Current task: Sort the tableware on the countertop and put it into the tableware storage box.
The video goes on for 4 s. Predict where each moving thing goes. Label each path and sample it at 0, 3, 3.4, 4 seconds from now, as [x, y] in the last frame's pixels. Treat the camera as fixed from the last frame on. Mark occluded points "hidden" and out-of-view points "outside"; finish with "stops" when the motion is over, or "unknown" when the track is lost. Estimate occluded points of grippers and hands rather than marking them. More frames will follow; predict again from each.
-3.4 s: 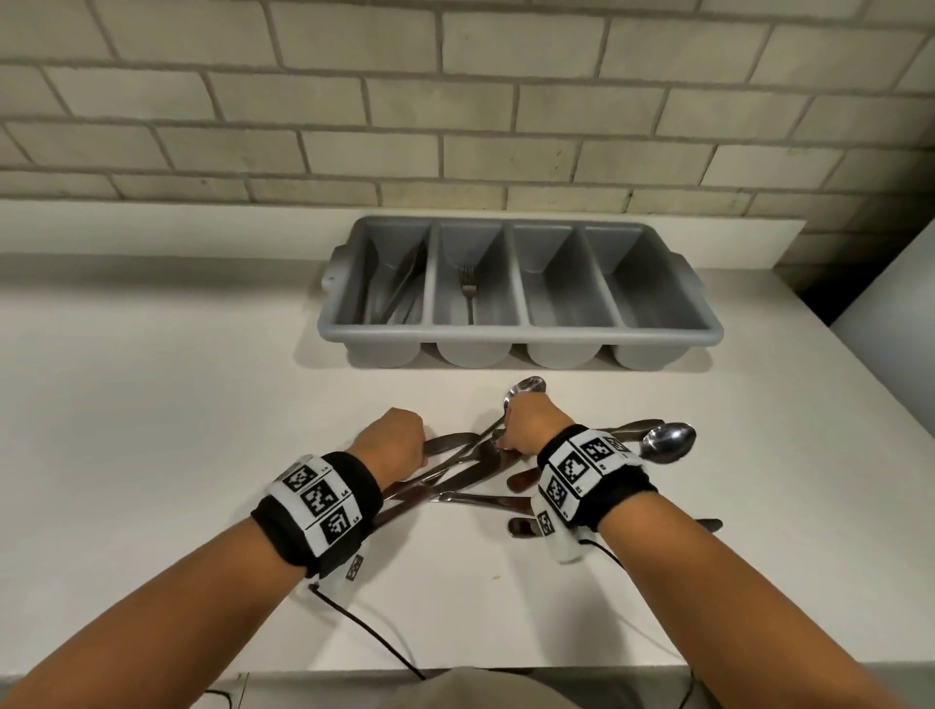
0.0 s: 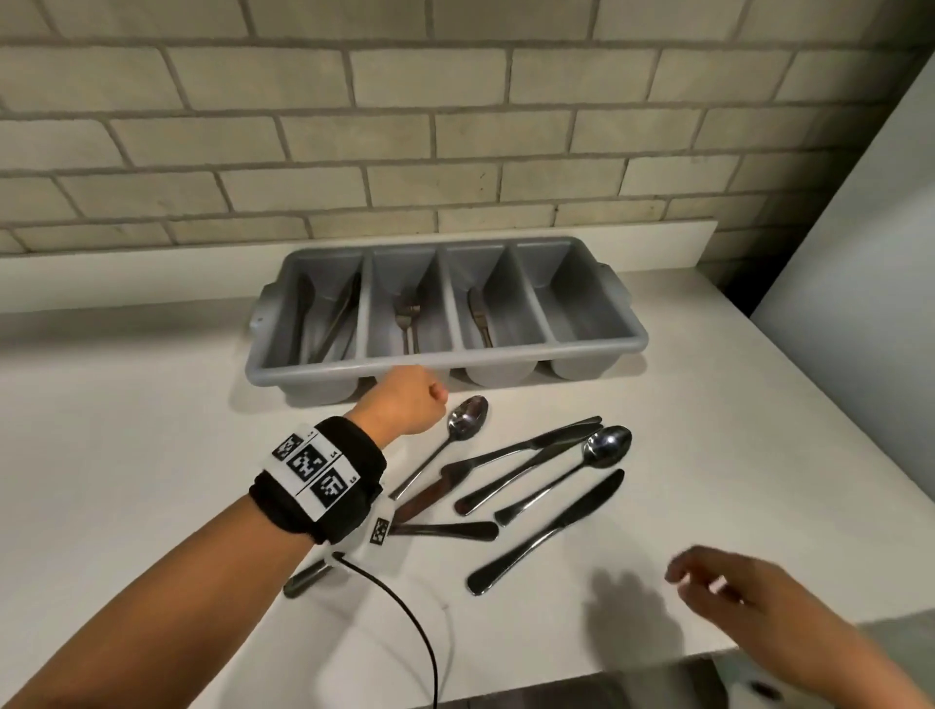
steel table knife: [526, 466] [526, 466] [526, 466] [545, 453]
steel spoon: [564, 475] hidden [558, 316] [558, 316]

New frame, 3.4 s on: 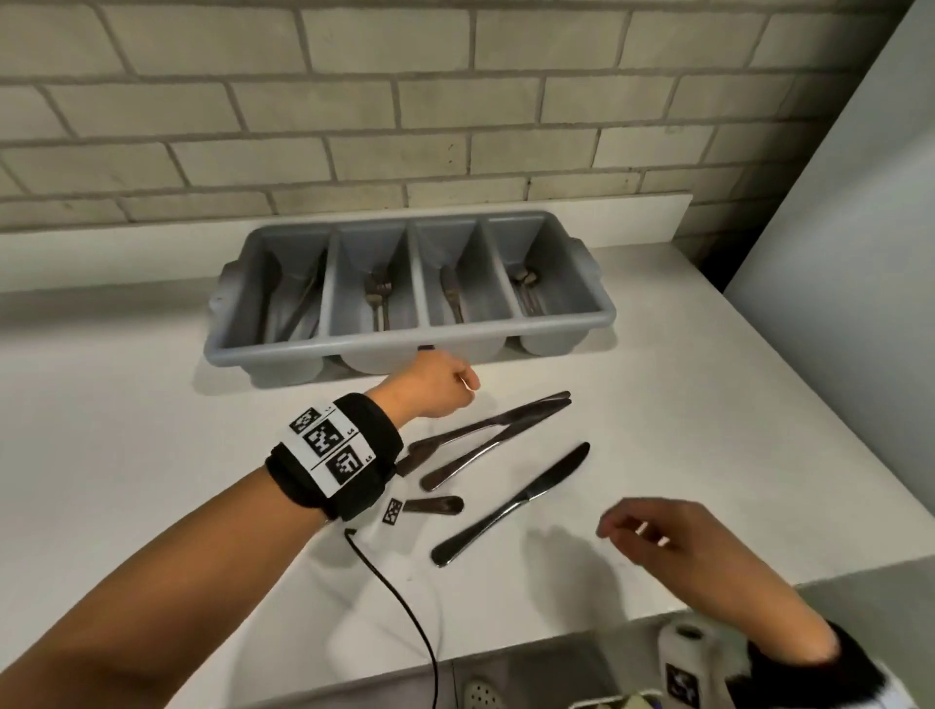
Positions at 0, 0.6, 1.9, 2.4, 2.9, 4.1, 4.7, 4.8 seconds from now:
large steel knife: [409, 462] [409, 462] [409, 462] [409, 462] [409, 462] [353, 506] [312, 452] [285, 432]
steel table knife: [424, 506] [424, 506] [424, 506] [424, 506] [424, 506] [373, 518] [344, 528] [347, 521]
steel table knife: [514, 501] [511, 504] [489, 327] [466, 312] [451, 303] stops
steel table knife: [494, 441] [511, 429] [490, 326] [466, 312] [451, 303] stops

